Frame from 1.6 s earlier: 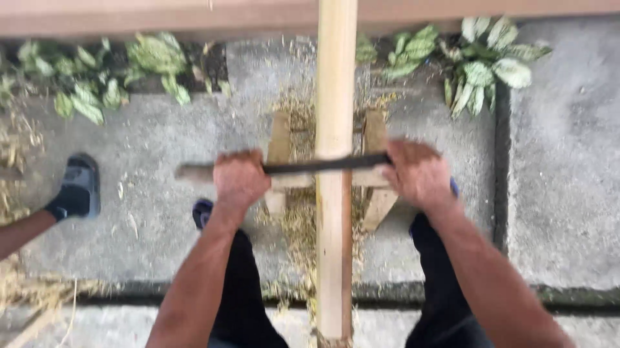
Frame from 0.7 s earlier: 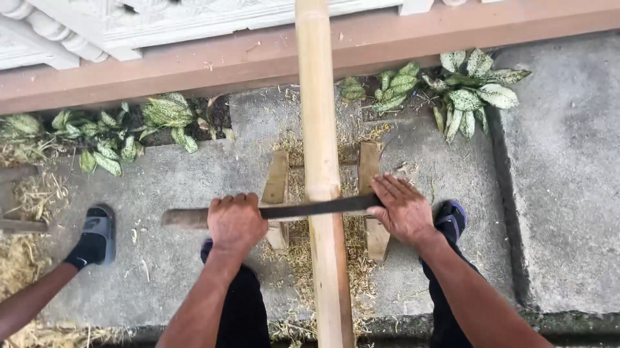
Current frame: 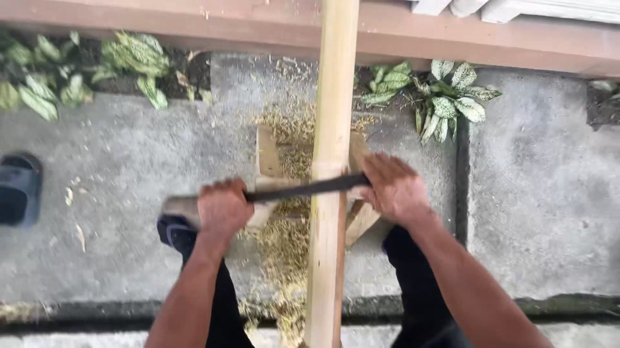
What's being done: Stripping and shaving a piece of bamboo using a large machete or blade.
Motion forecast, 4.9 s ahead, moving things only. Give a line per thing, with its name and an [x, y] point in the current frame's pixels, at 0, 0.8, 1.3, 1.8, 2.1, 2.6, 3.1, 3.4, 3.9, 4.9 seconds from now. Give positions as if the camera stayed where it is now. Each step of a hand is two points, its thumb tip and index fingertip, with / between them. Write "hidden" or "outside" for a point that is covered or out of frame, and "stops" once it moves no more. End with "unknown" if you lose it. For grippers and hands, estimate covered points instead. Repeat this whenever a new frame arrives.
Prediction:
machete with wooden handle: [279, 194] [285, 151] [282, 157] [284, 158] [279, 184] [263, 196] [224, 306] [228, 340] [214, 344] [215, 296]
long bamboo pole: [330, 169] [330, 169] [330, 169] [330, 169] [330, 169] [330, 169] [330, 169] [330, 169] [330, 169] [376, 178]
left hand: [249, 190]/[240, 193] [275, 163]/[257, 172] [280, 175]/[249, 187] [276, 175]/[246, 186] [270, 179]/[243, 191] [245, 207]/[228, 225] [246, 338]/[243, 346] [246, 347]/outside outside [230, 315]/[225, 321]
right hand: [356, 185]/[367, 154] [365, 153]/[380, 144] [362, 173]/[371, 169] [362, 171]/[373, 160] [355, 173]/[366, 163] [350, 173]/[362, 138] [337, 252]/[330, 222] [355, 312]/[342, 297] [361, 288]/[373, 280] [337, 340]/[367, 313]

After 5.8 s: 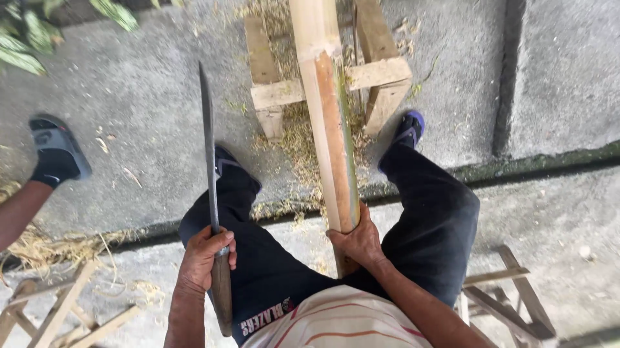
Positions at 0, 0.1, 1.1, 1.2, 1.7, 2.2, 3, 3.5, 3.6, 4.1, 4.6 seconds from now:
machete with wooden handle: [213, 201] [215, 201] [230, 257] [239, 265] [224, 295] [231, 293] [297, 286] [290, 162] [284, 136] [266, 81] [269, 81]
long bamboo pole: [320, 56] [327, 52] [298, 75] stops
left hand: [230, 232]/[228, 236] [230, 232]/[227, 236] [246, 297]/[248, 291] [252, 320]/[259, 312] outside/[257, 345] outside/[263, 344] [284, 314]/[293, 315] [284, 169]/[270, 173] [284, 146]/[268, 157] [261, 89]/[246, 100] [268, 89]/[251, 96]
right hand: [329, 234]/[357, 201] [328, 229]/[360, 197] [278, 235]/[285, 184] [249, 248]/[247, 188] [184, 278]/[188, 252] [194, 236]/[194, 219] [338, 247]/[298, 184] [368, 114]/[375, 65] [360, 97]/[364, 53] [341, 52]/[362, 30] [340, 57]/[365, 23]

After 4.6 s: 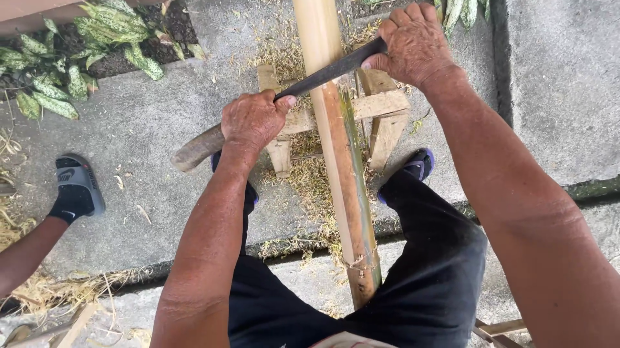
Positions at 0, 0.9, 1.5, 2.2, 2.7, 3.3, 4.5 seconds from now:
machete with wooden handle: [293, 92] [303, 170] [323, 256] [281, 101] [284, 99] [301, 221] [285, 146]
left hand: [292, 99]/[274, 106] [305, 177]/[284, 181] [325, 262]/[307, 264] [278, 109]/[269, 116] [281, 105]/[266, 117] [300, 223]/[279, 230] [285, 153]/[267, 166]
right hand: [363, 67]/[387, 33] [369, 151]/[396, 127] [394, 245]/[410, 226] [351, 86]/[378, 58] [353, 78]/[376, 45] [366, 207]/[387, 183] [354, 130]/[379, 108]

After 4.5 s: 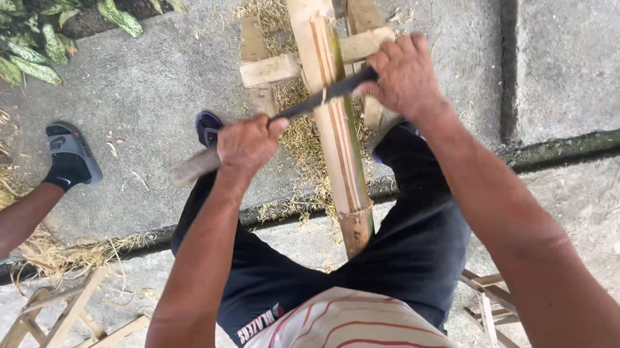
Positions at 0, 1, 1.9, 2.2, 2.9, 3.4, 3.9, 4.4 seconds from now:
machete with wooden handle: [287, 114] [278, 51] [296, 129] [283, 75] [274, 54] [303, 189] [284, 68] [317, 209]
left hand: [287, 122]/[269, 136] [276, 56]/[257, 72] [290, 135]/[272, 149] [278, 80]/[262, 97] [276, 61]/[255, 81] [301, 182]/[283, 195] [285, 72]/[266, 86] [314, 209]/[297, 213]

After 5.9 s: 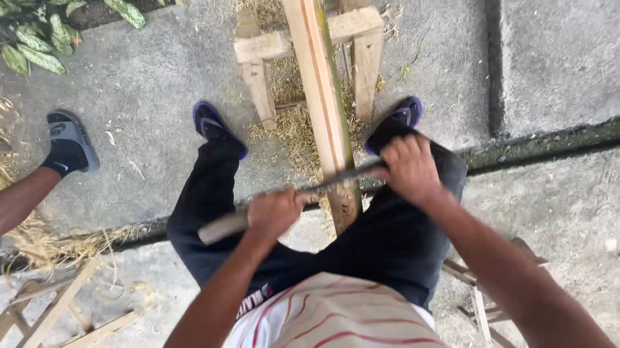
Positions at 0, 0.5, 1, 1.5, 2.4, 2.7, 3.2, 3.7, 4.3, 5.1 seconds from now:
machete with wooden handle: [305, 191] [295, 174] [298, 182] [269, 82] [279, 113] [290, 162] [282, 190] [289, 189] [294, 190] [294, 193]
left hand: [304, 184]/[286, 193] [301, 177]/[283, 185] [302, 180]/[288, 186] [272, 91]/[267, 111] [280, 126]/[269, 134] [287, 169]/[275, 178] [283, 199]/[277, 211] [284, 201]/[276, 213] [288, 200]/[280, 215] [290, 203]/[279, 212]
right hand: [370, 166]/[384, 143] [365, 155]/[378, 134] [362, 164]/[369, 142] [364, 122]/[379, 96] [387, 98]/[397, 88] [393, 96]/[394, 90] [385, 101]/[389, 89] [386, 94]/[375, 92] [387, 94]/[375, 95] [386, 95]/[370, 98]

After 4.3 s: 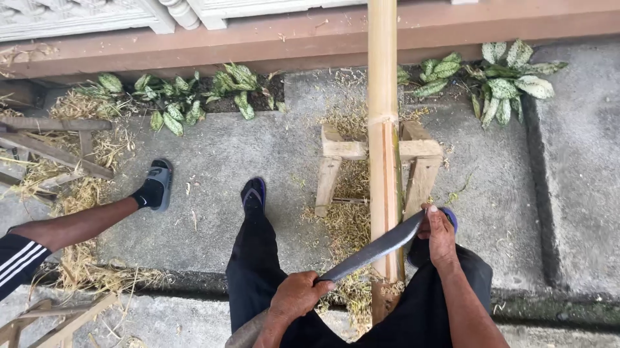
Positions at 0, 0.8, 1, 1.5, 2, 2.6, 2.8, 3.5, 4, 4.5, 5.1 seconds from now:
right hand: [435, 209]/[422, 208] [434, 210]/[418, 210] [432, 210]/[418, 211] [425, 210]/[410, 215] stops

